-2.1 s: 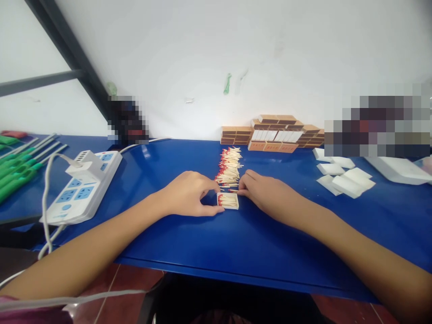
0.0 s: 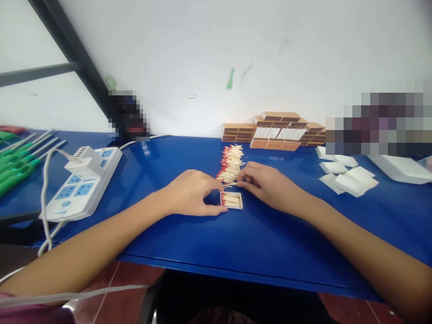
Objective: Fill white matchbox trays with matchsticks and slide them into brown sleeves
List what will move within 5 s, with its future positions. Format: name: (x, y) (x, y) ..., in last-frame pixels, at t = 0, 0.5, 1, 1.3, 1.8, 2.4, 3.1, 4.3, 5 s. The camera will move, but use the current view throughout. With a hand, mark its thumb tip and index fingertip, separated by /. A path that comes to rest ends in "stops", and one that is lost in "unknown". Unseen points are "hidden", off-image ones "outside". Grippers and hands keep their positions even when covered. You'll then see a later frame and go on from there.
right hand: (239, 183)/(241, 185) (243, 183)/(247, 189) (237, 191)/(241, 195) (239, 195)/(241, 199) (231, 188)/(235, 191) (239, 188)/(244, 191) (243, 186)/(246, 191) (244, 186)/(250, 192) (239, 186)/(237, 188)

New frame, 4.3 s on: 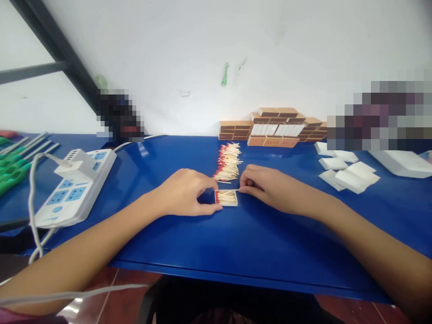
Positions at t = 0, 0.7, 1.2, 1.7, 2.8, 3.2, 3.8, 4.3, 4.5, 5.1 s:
white matchbox tray: (226, 198) (227, 197) (228, 196) (225, 178) (222, 168) (223, 168) (224, 167) hidden hidden hidden
brown matchbox sleeve: (313, 121) (313, 121) (313, 121) hidden (242, 152) (244, 152) (242, 156) (224, 179) (224, 178) (235, 113)
left hand: (222, 208)/(216, 196) (220, 206)/(215, 196) (222, 205)/(220, 193) (219, 187)/(214, 177) (222, 183)/(216, 166) (223, 183)/(223, 164) (217, 176)/(227, 160) (227, 203)/(225, 155) (228, 200)/(226, 161) (231, 120)/(230, 112)
right hand: (243, 186)/(249, 192) (236, 186)/(235, 188) (343, 111)/(339, 119) unknown

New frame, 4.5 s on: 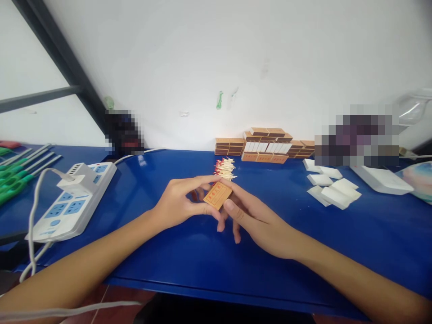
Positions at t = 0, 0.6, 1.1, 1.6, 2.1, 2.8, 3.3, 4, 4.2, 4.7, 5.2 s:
brown matchbox sleeve: (218, 195) (229, 133) (238, 137) stops
white matchbox tray: (335, 196) (335, 196) (335, 196) (341, 198) (227, 212) (226, 217) (227, 201) stops
small bunch of matchsticks: hidden hidden hidden hidden hidden (222, 189) (229, 189) (228, 201) (230, 202) (230, 204) (234, 196)
left hand: (221, 216)/(221, 178) (226, 138)/(225, 131) (230, 139)/(226, 136) (209, 174)/(211, 174) (227, 230)/(217, 210) (222, 226)/(215, 216) (224, 210)/(221, 199) (225, 210)/(221, 199) (224, 209)/(222, 197) (224, 205)/(223, 205) (226, 200)/(223, 201)
right hand: (224, 201)/(210, 178) (246, 173)/(242, 167) (265, 166)/(267, 171) (329, 200)/(335, 196) (227, 211)/(230, 216) (228, 191)/(232, 192) (236, 188)/(240, 190) (235, 195)/(236, 192) (242, 198)/(243, 195) (240, 202)/(243, 207) (244, 195)/(249, 200)

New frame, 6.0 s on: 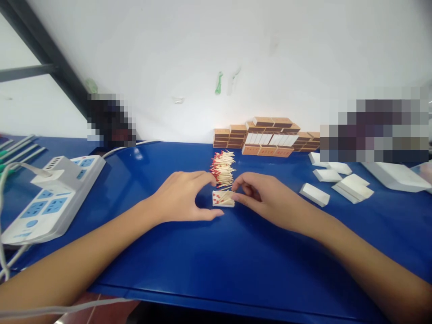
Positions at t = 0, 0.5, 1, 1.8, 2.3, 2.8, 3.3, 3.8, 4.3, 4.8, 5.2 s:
white matchbox tray: (223, 199) (223, 200) (224, 200) (226, 202) (225, 208) (225, 206) (223, 202) (225, 206) (222, 201) stops
small bunch of matchsticks: (224, 197) (224, 199) (224, 200) (224, 202) (225, 209) (225, 207) (223, 203) hidden hidden hidden hidden
small bunch of matchsticks: hidden hidden hidden hidden hidden hidden hidden (223, 185) (226, 188) (222, 198) (222, 200)
left hand: (222, 212)/(213, 188) (222, 208)/(213, 198) (224, 210)/(213, 198) (225, 213)/(216, 198) (223, 219)/(215, 205) (224, 217)/(215, 203) (222, 212)/(214, 199) (223, 216)/(215, 203) (220, 211)/(213, 199) stops
right hand: (233, 193)/(238, 195) (234, 200)/(239, 205) (235, 197)/(233, 199) (235, 193)/(238, 198) (233, 190)/(235, 195) (235, 189)/(233, 190) (239, 186)/(240, 191) (229, 186)/(231, 188) (233, 186)/(237, 190) (232, 196)/(234, 201) (237, 198)/(238, 203)

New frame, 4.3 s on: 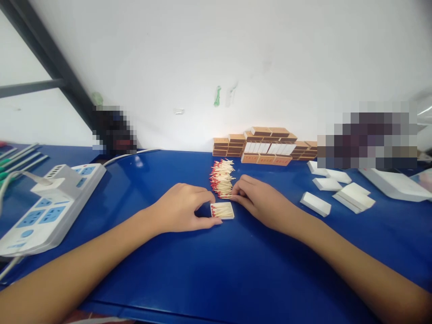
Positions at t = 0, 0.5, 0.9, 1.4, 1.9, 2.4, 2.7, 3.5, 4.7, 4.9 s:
small bunch of matchsticks: (226, 197) (222, 207) (222, 209) (222, 211) (222, 215) (221, 214) (222, 214) hidden hidden hidden
small bunch of matchsticks: hidden hidden hidden hidden hidden hidden hidden (223, 195) (221, 205) (222, 206)
right hand: (233, 194)/(237, 198) (232, 205)/(234, 210) (237, 207)/(239, 212) (230, 210)/(230, 213) (225, 216)/(229, 217) (227, 212)/(231, 214) (228, 212)/(233, 216) (231, 196)/(235, 200) (231, 206)/(232, 210) (229, 205)/(230, 209)

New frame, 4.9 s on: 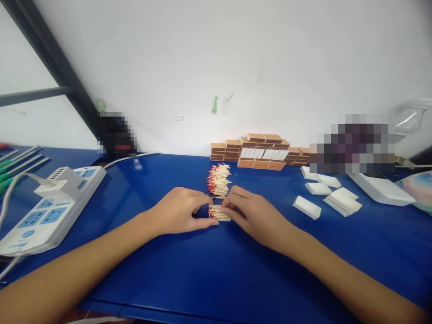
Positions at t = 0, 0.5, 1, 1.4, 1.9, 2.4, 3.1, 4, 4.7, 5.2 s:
red-tipped matchstick: hidden hidden hidden hidden hidden (224, 203) (229, 203) (226, 202) (223, 202) (220, 214)
right hand: (225, 209)/(225, 212) (233, 208)/(234, 215) (222, 211)/(222, 213) (225, 209)/(226, 213) (232, 211)/(233, 213) (232, 208)/(232, 214) (233, 203)/(237, 206) (234, 204)/(235, 206) (228, 203)/(228, 206) (228, 211)/(230, 215)

